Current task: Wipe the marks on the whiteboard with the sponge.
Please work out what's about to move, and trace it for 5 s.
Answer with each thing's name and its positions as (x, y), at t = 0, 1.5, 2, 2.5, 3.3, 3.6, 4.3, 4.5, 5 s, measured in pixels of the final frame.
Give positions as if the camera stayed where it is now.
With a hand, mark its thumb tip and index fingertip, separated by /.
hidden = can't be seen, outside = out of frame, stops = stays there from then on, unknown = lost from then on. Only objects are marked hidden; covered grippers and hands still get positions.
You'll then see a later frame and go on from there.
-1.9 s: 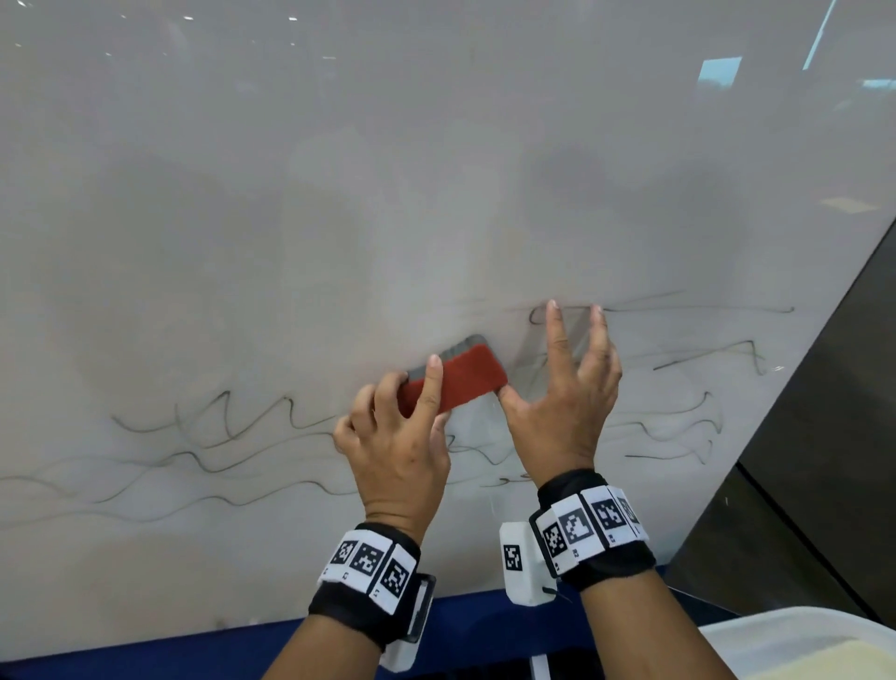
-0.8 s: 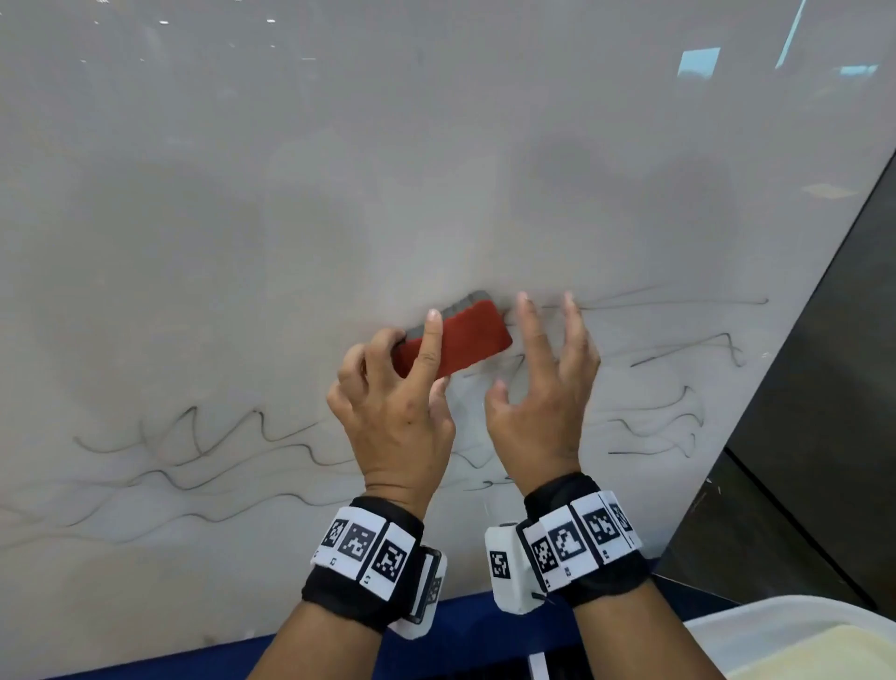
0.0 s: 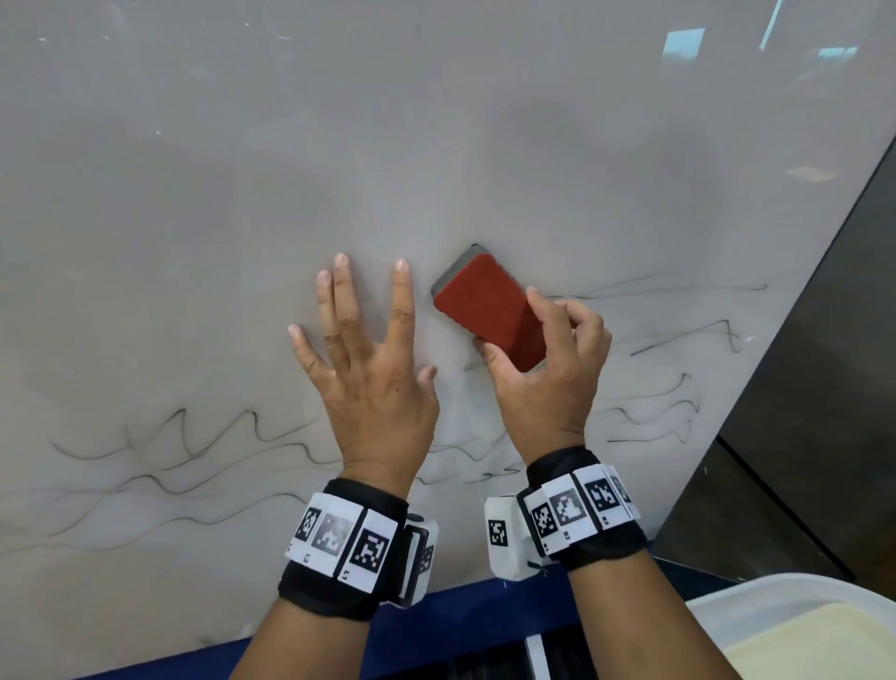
red and gray sponge eraser: (493, 307) (554, 307) (562, 306) (555, 298) (580, 308) (571, 313) (605, 300) (621, 297) (681, 312)
left hand: (428, 374)/(392, 266) (447, 355)/(397, 246) (458, 352)/(434, 252) (476, 339)/(465, 236) (482, 332)/(491, 228) stops
right hand: (484, 344)/(529, 295) (519, 334)/(575, 317) (516, 328)/(580, 311) (528, 329)/(583, 300) (538, 329)/(622, 270) (529, 343)/(610, 277) (557, 330)/(632, 275) (579, 326)/(654, 270) (635, 314)/(714, 296)

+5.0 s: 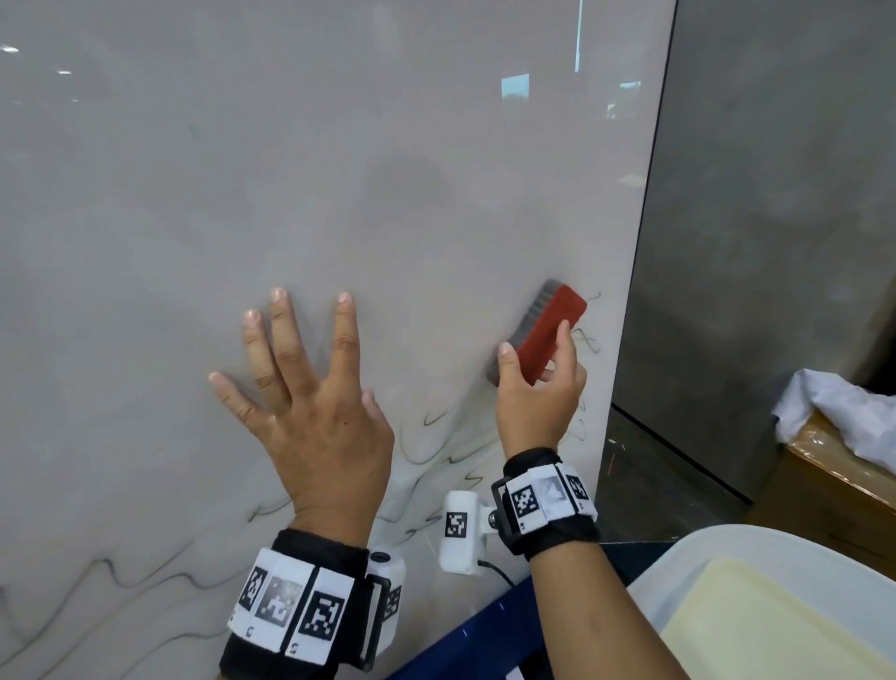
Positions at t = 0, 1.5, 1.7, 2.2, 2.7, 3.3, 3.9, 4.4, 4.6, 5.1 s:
red and gray sponge eraser: (540, 334) (501, 336) (510, 337) (495, 340) (544, 353) (536, 325) (559, 337) (557, 315) (583, 335) (580, 318)
left hand: (360, 396)/(337, 298) (389, 365)/(415, 268) (390, 362)/(419, 267) (398, 365)/(418, 267) (385, 370)/(423, 268) (392, 370)/(430, 268) (392, 371)/(436, 274) (416, 367)/(465, 278) (423, 365)/(473, 276) (426, 366)/(476, 278)
right hand: (503, 344)/(563, 314) (463, 356)/(522, 317) (473, 350)/(535, 323) (460, 366)/(514, 327) (514, 356)/(565, 340) (505, 350)/(555, 317) (532, 346)/(581, 322) (531, 342)/(576, 302) (555, 340)/(602, 324) (553, 330)/(602, 307)

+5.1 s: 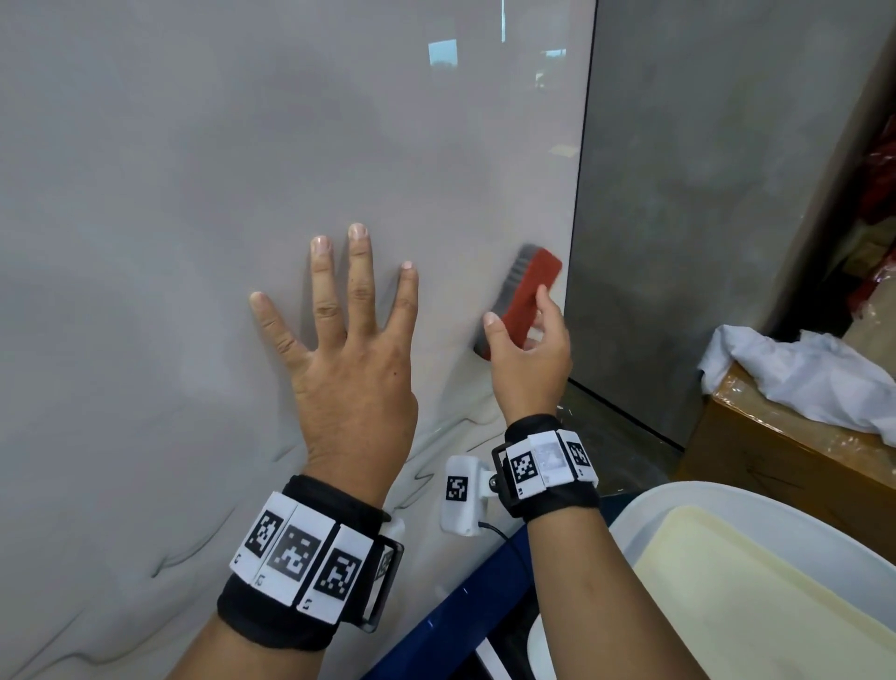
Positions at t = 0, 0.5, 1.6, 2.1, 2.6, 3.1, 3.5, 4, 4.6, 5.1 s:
red and gray sponge eraser: (521, 299) (516, 295) (526, 349) (525, 354) (534, 394) (528, 395) (527, 404) (525, 404) (523, 413) (520, 404)
left hand: (354, 369)/(403, 263) (359, 369)/(404, 263) (362, 373)/(410, 276) (369, 375)/(413, 283) (381, 387)/(412, 296) (416, 397)/(460, 330) (432, 399)/(468, 346) (444, 401)/(474, 350) (434, 406)/(478, 352) (444, 405)/(480, 349)
right hand: (494, 313)/(543, 284) (489, 317)/(535, 281) (504, 354)/(546, 339) (498, 373)/(540, 340) (511, 400)/(555, 386) (510, 395)/(549, 384) (507, 406)/(543, 399) (504, 416)/(541, 404) (502, 415)/(540, 406) (497, 418)/(534, 399)

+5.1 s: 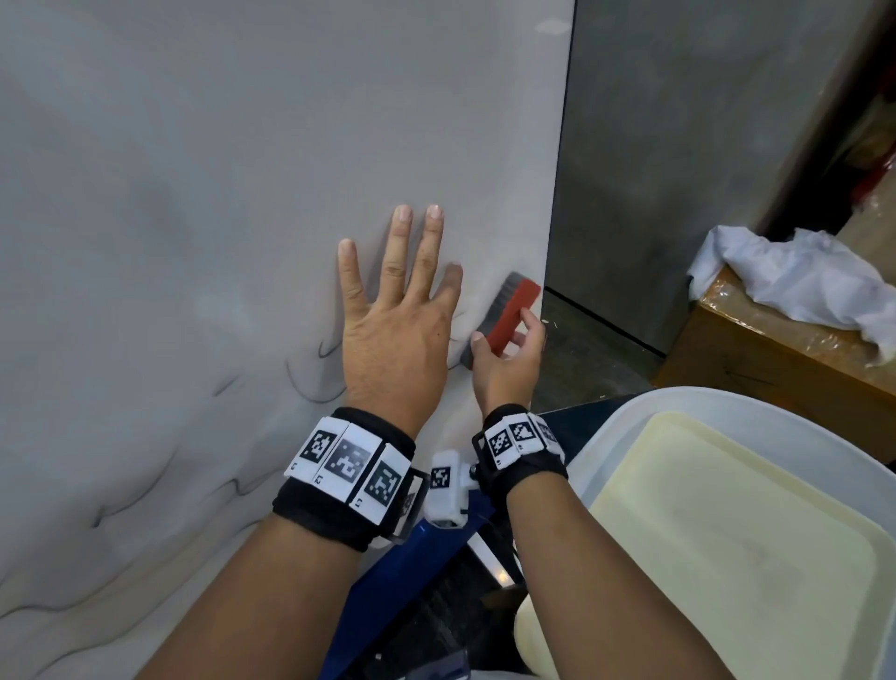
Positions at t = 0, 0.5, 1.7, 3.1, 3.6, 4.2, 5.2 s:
red and gray sponge eraser: (503, 318) (491, 329) (414, 332) (374, 346) (322, 369) (425, 345) (435, 358)
left hand: (413, 322)/(453, 254) (408, 332)/(435, 243) (257, 390)/(278, 270) (236, 421)/(235, 304) (245, 417)/(218, 311) (222, 423)/(217, 309) (259, 421)/(291, 296)
right hand: (477, 334)/(518, 312) (468, 334)/(512, 320) (382, 369)/(431, 320) (336, 385)/(384, 330) (297, 413)/(334, 357) (393, 373)/(440, 334) (407, 391)/(448, 353)

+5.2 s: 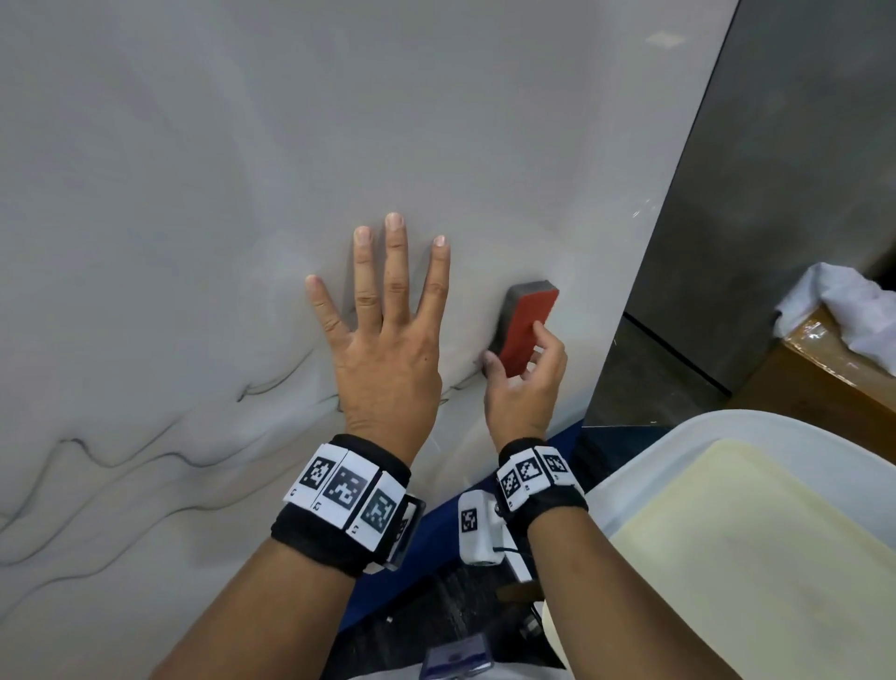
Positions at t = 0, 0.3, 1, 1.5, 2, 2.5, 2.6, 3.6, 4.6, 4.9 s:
red and gray sponge eraser: (522, 328) (541, 330) (441, 311) (425, 305) (354, 344) (330, 354) (355, 328) (270, 397) (237, 399) (203, 404)
left hand: (385, 338)/(433, 233) (381, 337)/(433, 236) (343, 364)/(330, 263) (323, 382)/(263, 281) (294, 380)/(253, 288) (263, 399)/(200, 313) (268, 408)/(187, 322) (205, 431)/(120, 346) (157, 468)/(36, 387) (130, 483)/(28, 396)
right hand: (490, 353)/(535, 325) (509, 348)/(554, 325) (410, 353)/(453, 309) (397, 344)/(439, 296) (346, 387)/(363, 335) (341, 395)/(337, 345) (347, 372)/(364, 324) (286, 435)/(270, 392) (231, 437)/(241, 396) (207, 447)/(206, 406)

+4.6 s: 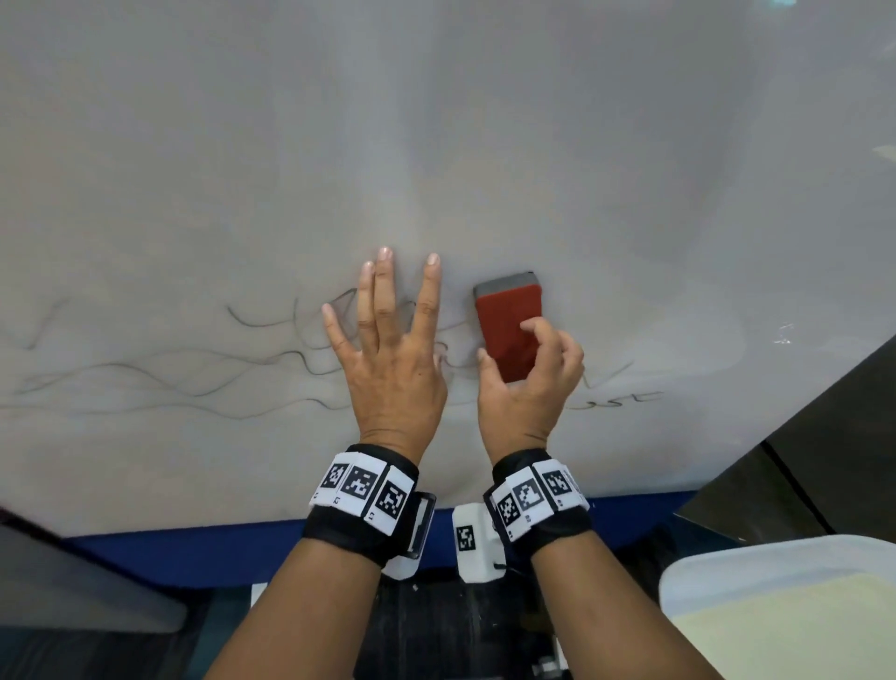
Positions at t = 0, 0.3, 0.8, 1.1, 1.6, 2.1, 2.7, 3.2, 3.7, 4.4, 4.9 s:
red and gray sponge eraser: (510, 327) (491, 319) (467, 309) (453, 305) (418, 300) (354, 326) (357, 313) (290, 315) (255, 349) (240, 336) (240, 323)
left hand: (430, 353)/(426, 261) (409, 355)/(419, 265) (375, 358)/(362, 262) (357, 358)/(346, 262) (342, 359)/(317, 260) (315, 361)/(259, 255) (286, 360)/(219, 261) (250, 363)/(183, 261) (210, 359)/(152, 256) (184, 358)/(93, 254) (175, 360)/(83, 256)
right hand: (484, 354)/(523, 324) (468, 353)/(502, 321) (436, 336)/(478, 308) (427, 337)/(462, 307) (388, 332)/(422, 299) (357, 365)/(360, 324) (359, 352)/(366, 312) (285, 352)/(290, 316) (276, 379)/(271, 320) (244, 369)/(258, 314) (240, 358)/(258, 306)

